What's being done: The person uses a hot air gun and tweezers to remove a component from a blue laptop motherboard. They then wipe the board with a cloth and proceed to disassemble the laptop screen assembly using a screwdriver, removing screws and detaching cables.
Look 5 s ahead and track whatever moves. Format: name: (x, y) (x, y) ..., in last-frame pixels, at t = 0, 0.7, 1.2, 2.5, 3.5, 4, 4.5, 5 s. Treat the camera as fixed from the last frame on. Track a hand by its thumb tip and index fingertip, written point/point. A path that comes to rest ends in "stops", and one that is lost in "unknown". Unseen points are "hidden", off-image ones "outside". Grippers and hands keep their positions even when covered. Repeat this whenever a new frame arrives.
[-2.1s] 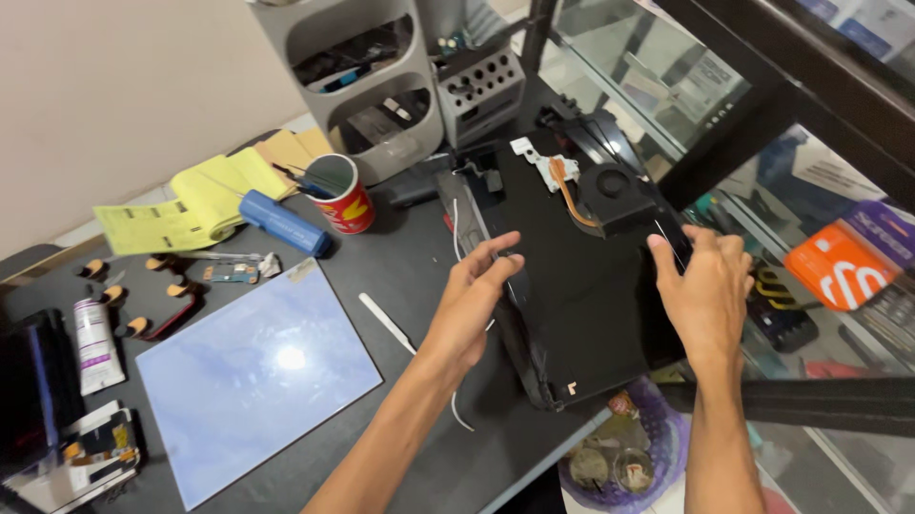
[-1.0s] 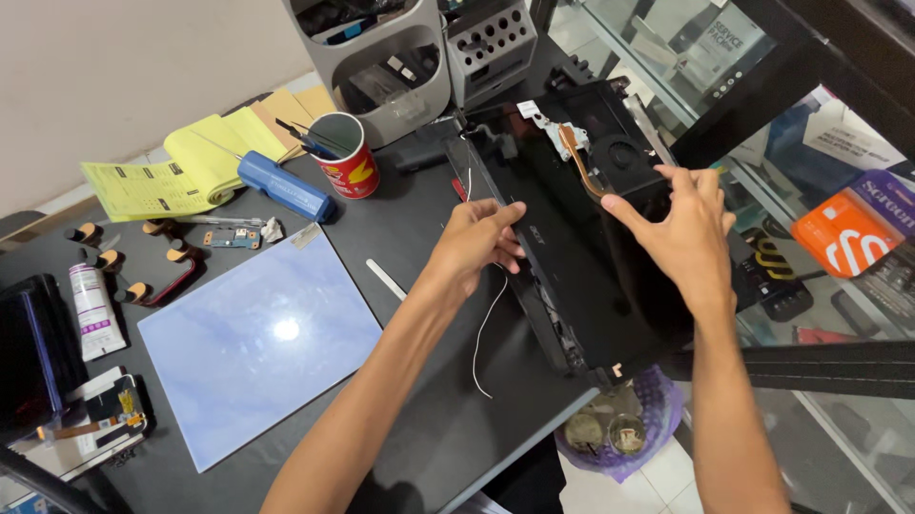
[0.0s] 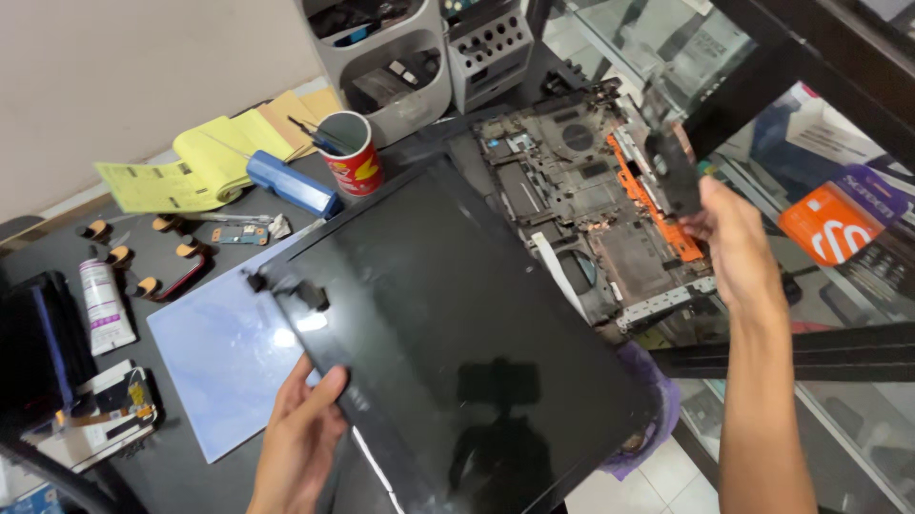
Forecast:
black Acer laptop screen assembly: (457, 343) (251, 445) (281, 439) (290, 342) (68, 291) outside (99, 284) (170, 242)
cooling fan with copper heat pipe: (672, 160) (412, 244) (424, 237) (432, 247) stops
laptop bottom chassis with orange strip: (600, 207) (600, 207) (600, 207) (600, 207) (603, 202) (379, 408) (345, 426) (327, 441)
left hand: (335, 376)/(338, 344) outside outside/(158, 511) (186, 442)/(187, 413) outside outside (39, 428)/(31, 382) (203, 402)/(186, 365)
right hand: (708, 183)/(684, 192) (412, 284)/(459, 242) (417, 282)/(450, 234) (673, 191)/(702, 177) (652, 158)/(670, 155) (364, 296)/(348, 273) (311, 317)/(299, 301) (335, 171)/(320, 139)

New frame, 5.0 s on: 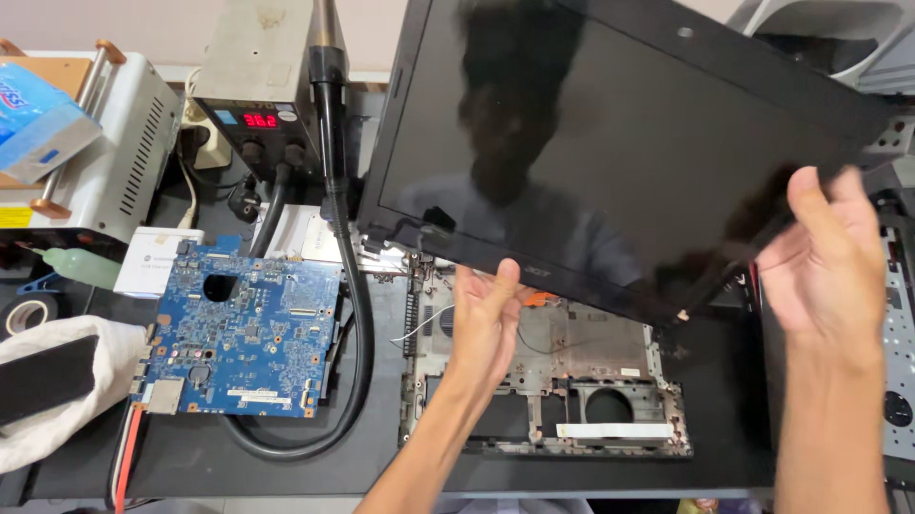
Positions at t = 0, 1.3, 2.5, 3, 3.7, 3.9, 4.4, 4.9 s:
black Acer laptop screen assembly: (615, 143) (637, 118) (562, 196) (577, 204) (579, 197) (581, 203) (595, 218) (555, 210)
left hand: (510, 270)/(497, 234) (619, 333)/(607, 333) (508, 407)/(476, 341) (446, 155)/(430, 112) (466, 152)/(459, 123) (467, 159)/(459, 134) (486, 179)/(473, 154) (482, 188)/(479, 161)
right hand: (819, 174)/(806, 139) (909, 106)/outside (777, 171)/(789, 158) (770, 185)/(777, 159) (772, 185)/(772, 155) (786, 203)/(789, 184) (793, 227)/(786, 217) (652, 293)/(658, 232)

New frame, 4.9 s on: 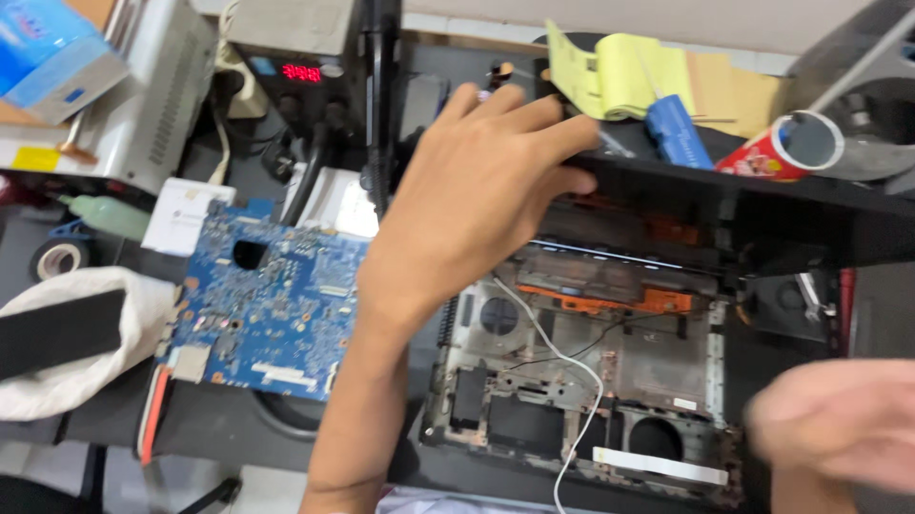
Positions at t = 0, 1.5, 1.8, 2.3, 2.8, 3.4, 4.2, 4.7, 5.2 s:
black Acer laptop screen assembly: (672, 217) (654, 247) (619, 246) (568, 240) (618, 204) (700, 183) (592, 291) (356, 263) (356, 263)
left hand: (579, 178)/(581, 144) (543, 199)/(560, 175) (550, 196)/(556, 155) (535, 194)/(536, 173) (490, 181)/(483, 141) (477, 206)/(471, 168) (464, 250)/(448, 245) (114, 281)/(113, 286) outside
right hand: (769, 327)/(791, 254) (475, 293)/(477, 251) (469, 298)/(469, 253) (510, 330)/(494, 275) unknown

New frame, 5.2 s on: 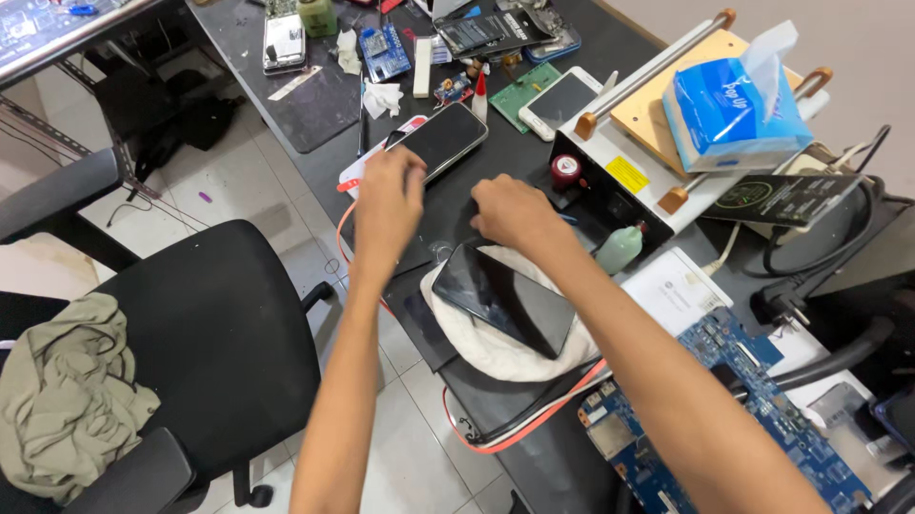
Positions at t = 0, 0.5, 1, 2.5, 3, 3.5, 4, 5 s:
left hand: (418, 169)/(414, 167) (365, 112)/(367, 101) (389, 61)/(366, 20) outside outside outside outside outside
right hand: (478, 224)/(482, 203) (480, 220)/(482, 208) (478, 219)/(474, 198) outside outside outside outside outside

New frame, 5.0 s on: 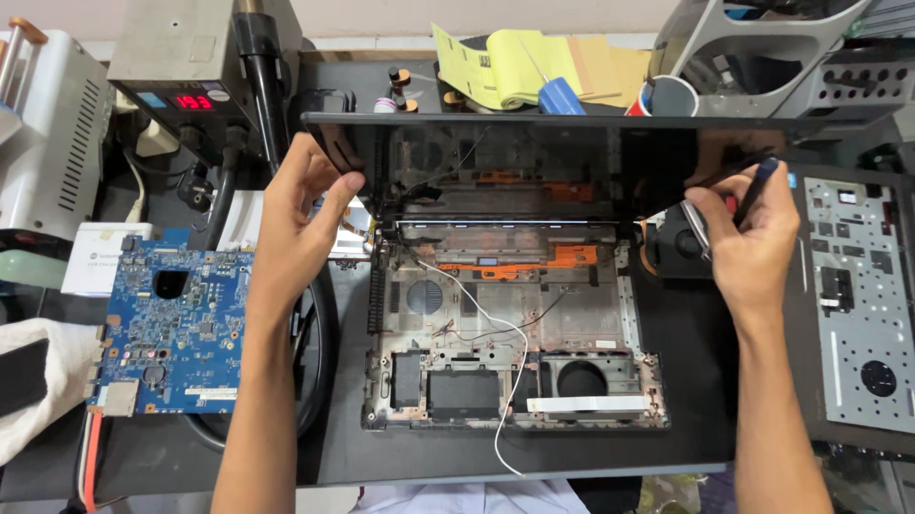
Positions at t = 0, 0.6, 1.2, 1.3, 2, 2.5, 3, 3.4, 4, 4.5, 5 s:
black Acer laptop screen assembly: (522, 171) (558, 192) (546, 188) (572, 188) (466, 177) (521, 183) (439, 185) (434, 172) (448, 174) (466, 170) (473, 164)
slim black screwdriver with blue cap: (746, 204) (767, 228) (671, 333) (639, 301) (678, 331) (610, 291) (443, 276) (425, 261) (416, 262) (427, 263) (497, 225)
left hand: (363, 173)/(341, 164) (390, 163)/(383, 128) (427, 176)/(421, 143) (473, 180)/(460, 149) (640, 171)/(631, 127) (386, 155)/(390, 128) (365, 180)/(351, 141) (362, 190)/(362, 165) (375, 203)/(378, 170) (374, 203)/(377, 169) (376, 203)/(382, 178)
right hand: (691, 190)/(728, 193) (712, 216)/(727, 218) (669, 322)/(653, 292) (644, 314)/(628, 279) (637, 310)/(638, 245) (587, 297)/(595, 269) (424, 291)/(424, 262) (410, 274)/(408, 251) (401, 271)/(398, 251) (414, 274)/(413, 253) (496, 217)/(509, 212)

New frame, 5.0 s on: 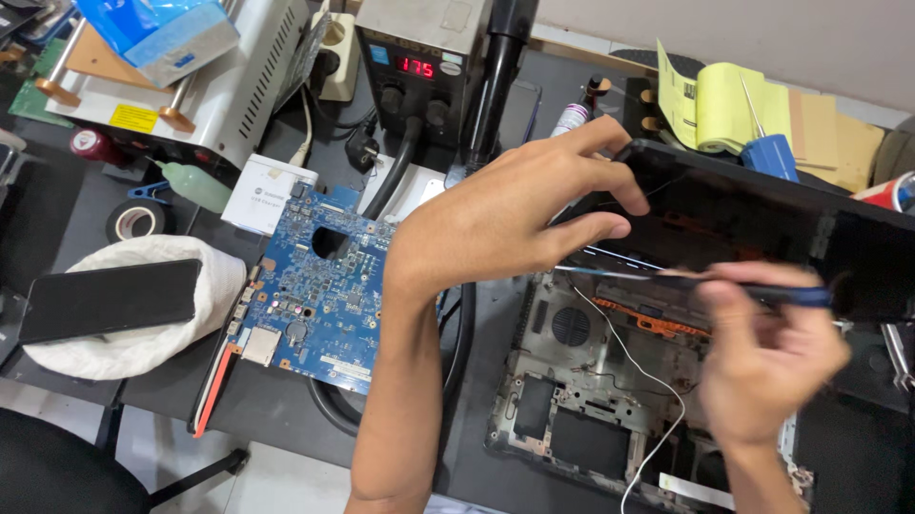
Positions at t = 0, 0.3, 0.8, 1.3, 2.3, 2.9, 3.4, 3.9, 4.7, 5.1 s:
black Acer laptop screen assembly: (758, 228) (776, 221) (797, 225) (793, 206) (795, 201) (794, 201) (784, 202) (808, 204) (778, 211) (769, 206)
slim black screwdriver with blue cap: (708, 286) (823, 285) (837, 279) (817, 302) (805, 287) (800, 309) (804, 296) (893, 341) outside outside
left hand: (622, 237)/(631, 208) (629, 240)/(626, 216) (630, 262)/(632, 230) (607, 207)/(622, 189) (604, 203)/(625, 181) (600, 204)/(621, 180) (583, 196)/(620, 181) (601, 188)/(639, 174) (568, 171)/(629, 157) (555, 164)/(615, 157)
right hand: (713, 277)/(727, 275) outside/(903, 311) outside (899, 327)/(903, 312) (867, 311)/outside (845, 329)/outside (859, 323)/outside outside outside outside

